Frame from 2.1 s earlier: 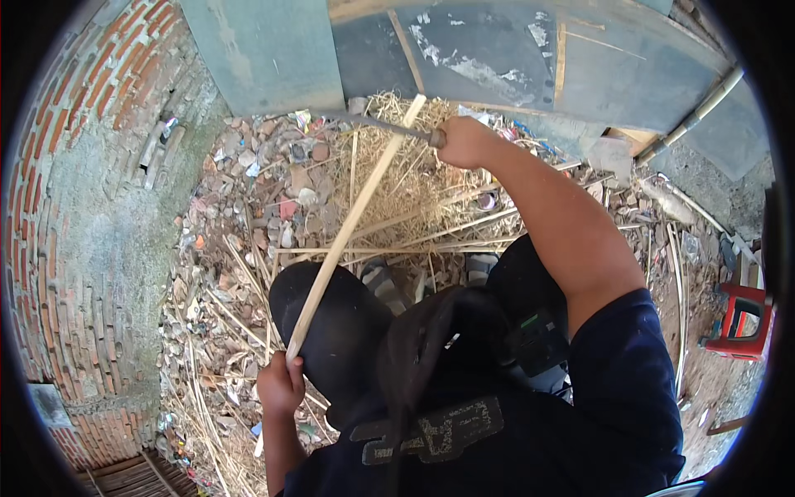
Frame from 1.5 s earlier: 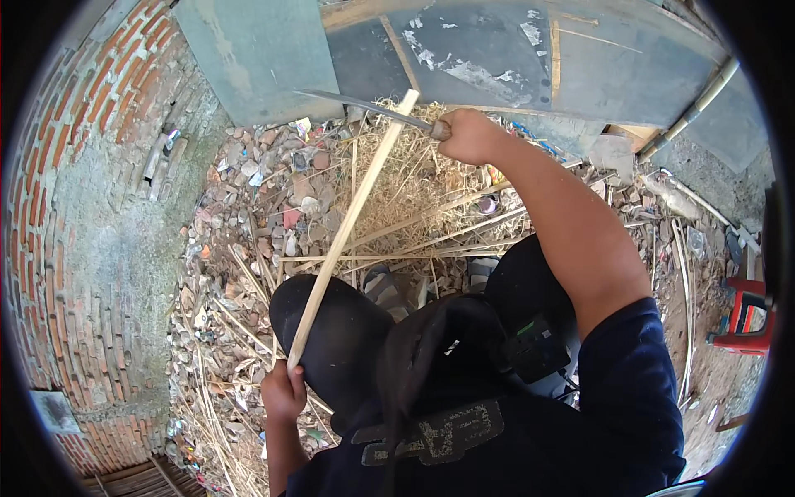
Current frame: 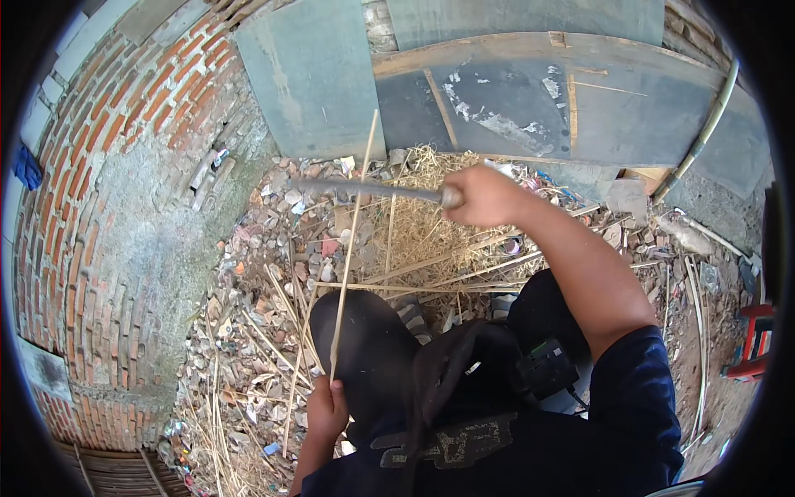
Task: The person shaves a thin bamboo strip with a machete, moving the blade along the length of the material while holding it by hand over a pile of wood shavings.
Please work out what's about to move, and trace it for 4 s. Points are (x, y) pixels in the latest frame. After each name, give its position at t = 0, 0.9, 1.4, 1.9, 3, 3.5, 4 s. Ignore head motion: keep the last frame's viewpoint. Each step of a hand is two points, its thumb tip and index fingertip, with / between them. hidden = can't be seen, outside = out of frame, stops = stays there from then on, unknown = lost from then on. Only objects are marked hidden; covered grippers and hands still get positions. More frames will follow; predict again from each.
machete: (385, 190) (395, 185) (397, 183) (398, 180) (477, 116) (477, 112) (484, 178)
thin bamboo strip: (352, 242) (373, 253) (375, 250) (375, 251) (304, 291) hidden hidden
left hand: (337, 379)/(333, 388) (333, 376)/(328, 382) (335, 374)/(329, 379) (333, 374)/(326, 379) (315, 400)/(311, 405) (208, 410)/(188, 373) unknown
right hand: (448, 216)/(448, 201) (446, 204)/(445, 206) (447, 205)/(450, 209) (450, 205)/(452, 206) (507, 163)/(519, 162) (491, 147)/(505, 142) (516, 210)/(532, 195)

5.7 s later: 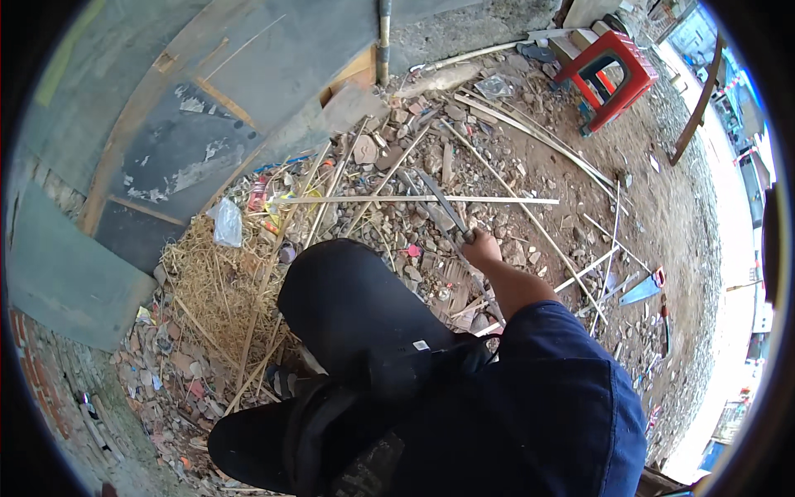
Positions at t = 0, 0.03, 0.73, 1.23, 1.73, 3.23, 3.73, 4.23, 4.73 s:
machete: (447, 206) (451, 205) (497, 207) (472, 216) (428, 248) (122, 24) hidden hidden (166, 58)
thin bamboo strip: (416, 199) (416, 199) (416, 199) (440, 258) (344, 216) (262, 82) (104, 121) (151, 110) hidden
right hand: (465, 243)/(472, 239) (467, 242)/(473, 238) (519, 234)/(523, 236) (493, 247)/(496, 239) (457, 264)/(461, 257) (177, 111)/(198, 84) unknown

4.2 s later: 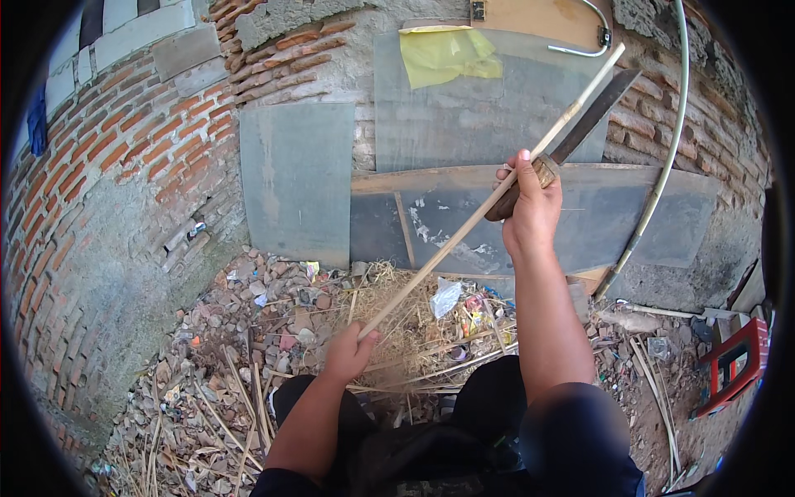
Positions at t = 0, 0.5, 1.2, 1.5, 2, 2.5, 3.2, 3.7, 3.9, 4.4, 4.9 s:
machete: (574, 134) (531, 183) (348, 348) (342, 334) (351, 323) (341, 341) (375, 291) (349, 331) (375, 280) (346, 316) (358, 316)
thin bamboo strip: (494, 196) (230, 165) (360, 326) (357, 331) (365, 340) (363, 331) (365, 334) (369, 325) (352, 326) (350, 314) (347, 330)
left hand: (373, 334)/(366, 335) (262, 332)/(262, 342) (297, 451)/(293, 464) (297, 448)/(293, 463) (294, 446)/(289, 459) (293, 445)/(288, 459) (292, 443)/(287, 454) (291, 441)/(286, 455) (288, 441)/(285, 455) (289, 441)/(286, 454) (292, 448)/(286, 458)
right hand: (524, 152)/(527, 161) (505, 230)/(513, 235) (411, 344)/(404, 336) (406, 339)/(400, 332) (410, 335)/(405, 328) (404, 335)/(400, 332) (420, 315)/(417, 309) (412, 324)/(409, 322) (422, 305)/(422, 299) (407, 327)/(403, 320) (418, 327)/(412, 319)

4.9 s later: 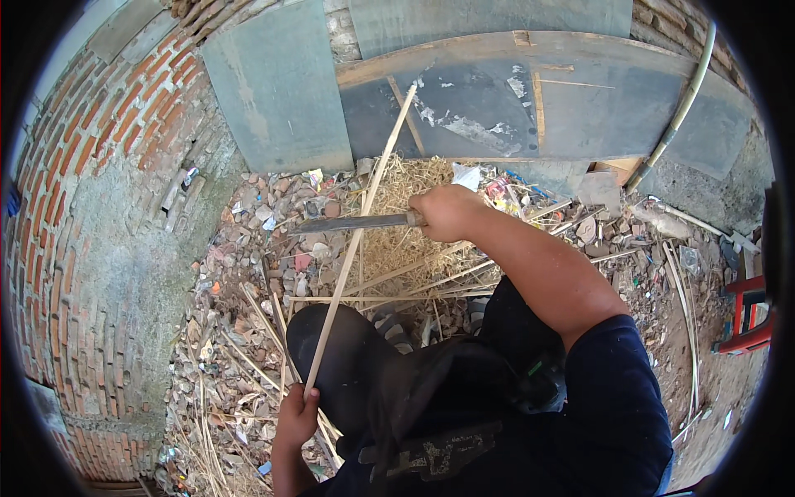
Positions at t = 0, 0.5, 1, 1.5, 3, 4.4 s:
machete: (360, 222) (356, 221) (358, 222) (372, 198) (358, 187) (352, 260)
thin bamboo strip: (355, 239) (353, 242) (360, 248) (374, 259) (356, 245) (371, 248)
left hand: (314, 389)/(310, 400) (319, 403)/(312, 407) (320, 402)/(322, 418) (319, 399)/(315, 412) (315, 394)/(314, 407) (312, 394)/(310, 408)
right hand: (433, 226)/(425, 216) (431, 222)/(425, 214) (431, 225)/(426, 216) (424, 210)/(429, 209) (421, 211)/(417, 208) (415, 240)/(412, 240)

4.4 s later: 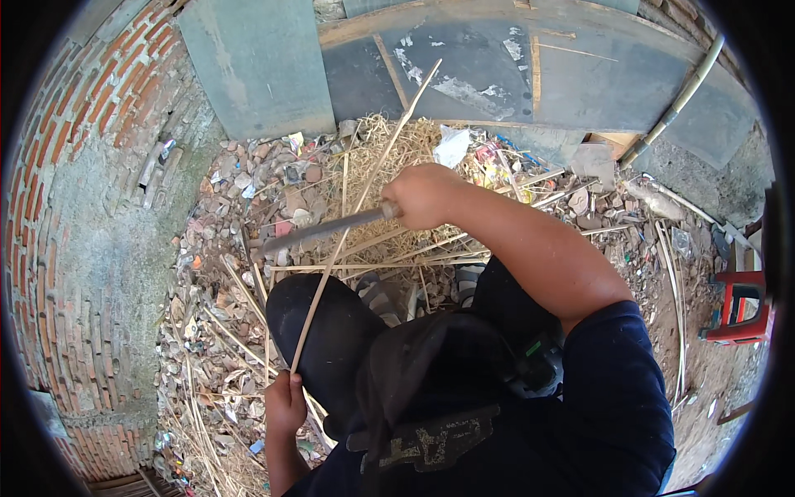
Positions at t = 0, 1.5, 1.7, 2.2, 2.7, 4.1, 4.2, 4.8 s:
machete: (335, 226) (326, 204) (328, 195) (333, 179) (327, 216) (397, 131) (396, 130) (345, 144)
thin bamboo strip: (355, 214) (340, 196) (343, 200) (340, 194) (340, 199) (354, 213) (350, 214) (343, 203)
right hand: (403, 204)/(400, 205) (405, 201)/(406, 193) (410, 197)/(407, 191) (414, 187)/(408, 181) (408, 202)/(403, 200) (438, 154)/(435, 149) (441, 152)/(439, 147) (414, 166)/(415, 165)

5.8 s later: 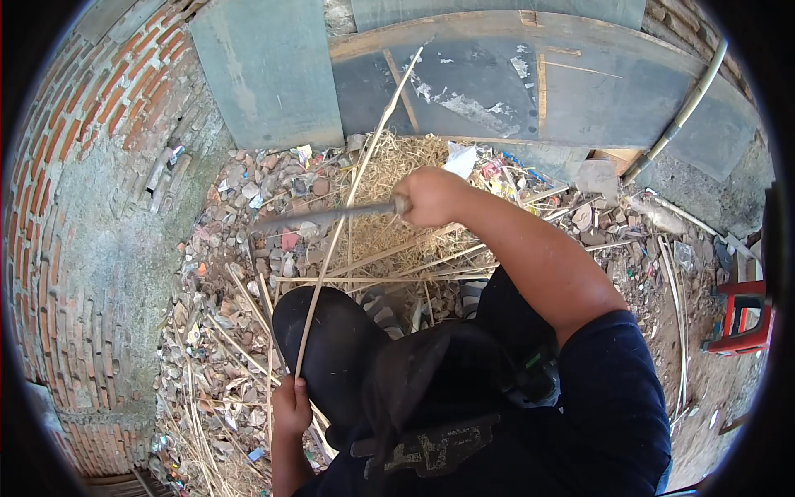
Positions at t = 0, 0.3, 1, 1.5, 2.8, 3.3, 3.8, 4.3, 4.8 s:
machete: (335, 214) (343, 205) (333, 245) (344, 207) (347, 235) (343, 221) (348, 200) (349, 189) (333, 226)
thin bamboo strip: (345, 212) (348, 222) (351, 220) (346, 216) (369, 234) (369, 235) (369, 232) stops
right hand: (413, 216)/(406, 212) (416, 211)/(413, 208) (410, 235)/(401, 232) (420, 213)/(413, 206) (420, 221)/(414, 216) (421, 218)/(418, 211) (420, 204)/(420, 205) (421, 201)/(419, 197) (414, 221)/(411, 214)

